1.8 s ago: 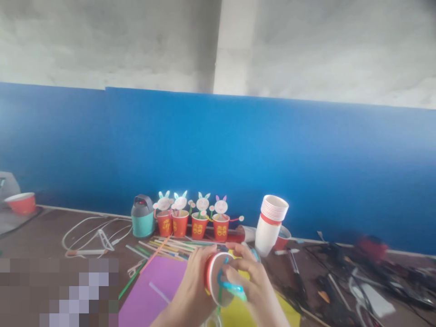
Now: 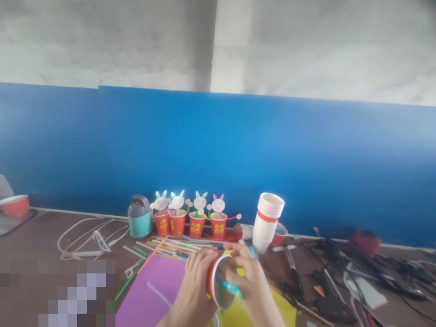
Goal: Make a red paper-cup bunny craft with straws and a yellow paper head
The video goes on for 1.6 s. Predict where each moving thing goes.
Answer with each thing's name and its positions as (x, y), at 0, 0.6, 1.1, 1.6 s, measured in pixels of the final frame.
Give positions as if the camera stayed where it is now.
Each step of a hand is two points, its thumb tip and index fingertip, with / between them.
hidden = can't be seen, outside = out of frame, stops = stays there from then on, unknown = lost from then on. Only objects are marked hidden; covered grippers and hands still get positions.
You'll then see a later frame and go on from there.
red paper cup with green and blue straws: (220, 281) (219, 278) (201, 248) (203, 254)
left hand: (218, 279)/(219, 257) (218, 279)/(217, 253) (209, 259)/(201, 236) (213, 269)/(204, 239)
right hand: (221, 266)/(221, 278) (220, 263)/(217, 272) (274, 279)/(272, 286) (257, 254)/(258, 265)

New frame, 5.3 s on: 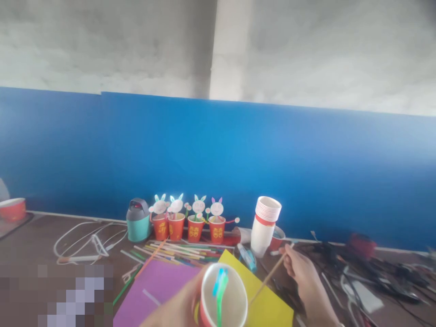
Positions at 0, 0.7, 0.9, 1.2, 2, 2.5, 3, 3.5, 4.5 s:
red paper cup with green and blue straws: hidden (220, 282) (220, 280) (221, 281) (221, 283) (221, 282) (223, 285) (220, 280) (204, 280)
thin wooden stick: (270, 275) (306, 309) stops
right hand: (285, 244)/(285, 253) (216, 270)/(219, 280) (216, 268)/(220, 278) (221, 270)/(221, 278) (224, 263)/(228, 276) (223, 268)/(224, 277) (225, 267)/(224, 277) (223, 265)/(221, 271) (225, 257)/(225, 262)

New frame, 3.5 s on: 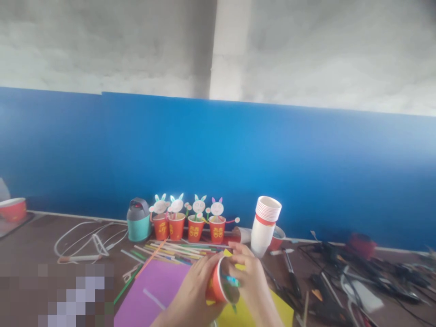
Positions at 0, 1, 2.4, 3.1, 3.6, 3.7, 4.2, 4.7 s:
red paper cup with green and blue straws: (220, 280) (204, 280) (200, 277) (211, 268) (214, 281) (214, 282) (213, 285) (211, 276)
left hand: (216, 298)/(224, 257) (194, 270)/(214, 273) (192, 260)/(212, 269) (216, 276)/(216, 270) (213, 273)/(215, 277) (212, 272)/(212, 278) (211, 270)/(205, 281) (210, 268)/(208, 278)
right hand: (223, 265)/(221, 271) (225, 257)/(224, 262) (222, 262)/(222, 270) (224, 268)/(221, 272) (224, 270)/(221, 275) (223, 270)/(221, 275) (223, 270)/(221, 276) (223, 267)/(219, 273)

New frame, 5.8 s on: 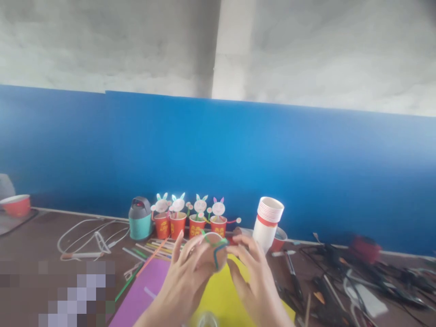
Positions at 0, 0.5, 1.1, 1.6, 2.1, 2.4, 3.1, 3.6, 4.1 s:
red paper cup with green and blue straws: (212, 255) (219, 259) (211, 273) (211, 276) (211, 268) (212, 267) (211, 270) (210, 275) (206, 266)
left hand: (207, 265)/(219, 270) (203, 270)/(215, 274) (211, 278)/(219, 279) (205, 279)/(219, 276) (209, 275)/(217, 277) (206, 277)/(215, 275) (207, 280)/(213, 282) (209, 270)/(212, 275) (210, 261)/(210, 274)
right hand: (234, 262)/(225, 261) (234, 279)/(219, 276) (224, 278)/(214, 280) (223, 278)/(214, 278) (224, 276)/(219, 280) (224, 276)/(217, 279) (222, 280)/(217, 283) (224, 269)/(219, 260) (219, 265)/(215, 271)

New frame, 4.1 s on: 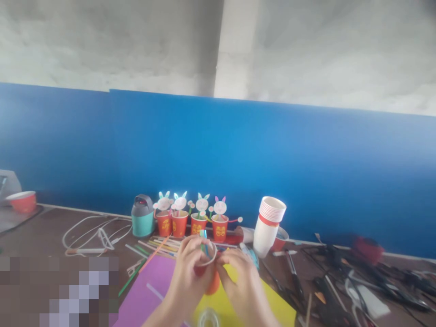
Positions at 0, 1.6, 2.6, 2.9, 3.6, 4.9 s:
red paper cup with green and blue straws: (207, 264) hidden (217, 281) (227, 285) (214, 282) (204, 267)
thin wooden stick: (309, 310) (309, 310) (309, 310) (309, 310) (308, 323) (258, 291)
right hand: (220, 264)/(216, 269) (222, 270)/(223, 277) (216, 271)/(211, 275) (225, 256)/(223, 262) (312, 319)/(319, 323) (240, 274)/(231, 281)

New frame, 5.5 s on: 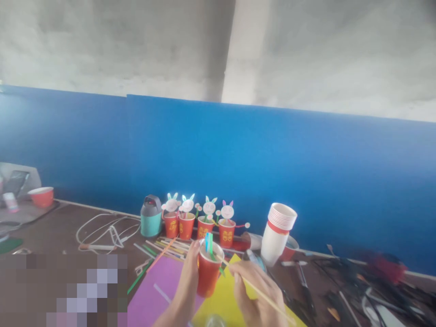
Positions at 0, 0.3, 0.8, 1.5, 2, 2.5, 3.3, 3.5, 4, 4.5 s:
red paper cup with green and blue straws: (209, 269) (212, 270) (213, 274) (228, 279) (211, 266) (217, 279) (228, 286) (229, 289) (231, 296) (232, 297)
thin wooden stick: (258, 291) (254, 289) (260, 286) (259, 273) (295, 260) (296, 300) (309, 304) stops
left hand: (200, 240)/(205, 240) (204, 242)/(209, 241) (207, 246)/(214, 246) (241, 314)/(234, 260) (223, 265)/(215, 249) (220, 307)/(226, 260) outside/(231, 264) outside/(231, 265) outside/(237, 275) outside/(244, 277)
right hand: (237, 276)/(228, 275) (235, 274)/(224, 268) (239, 272)/(230, 273) (242, 267)/(234, 272) (286, 255)/(274, 254) (289, 265)/(288, 274) (228, 277)/(225, 281) (227, 276)/(226, 283) (235, 279)/(231, 288) unknown

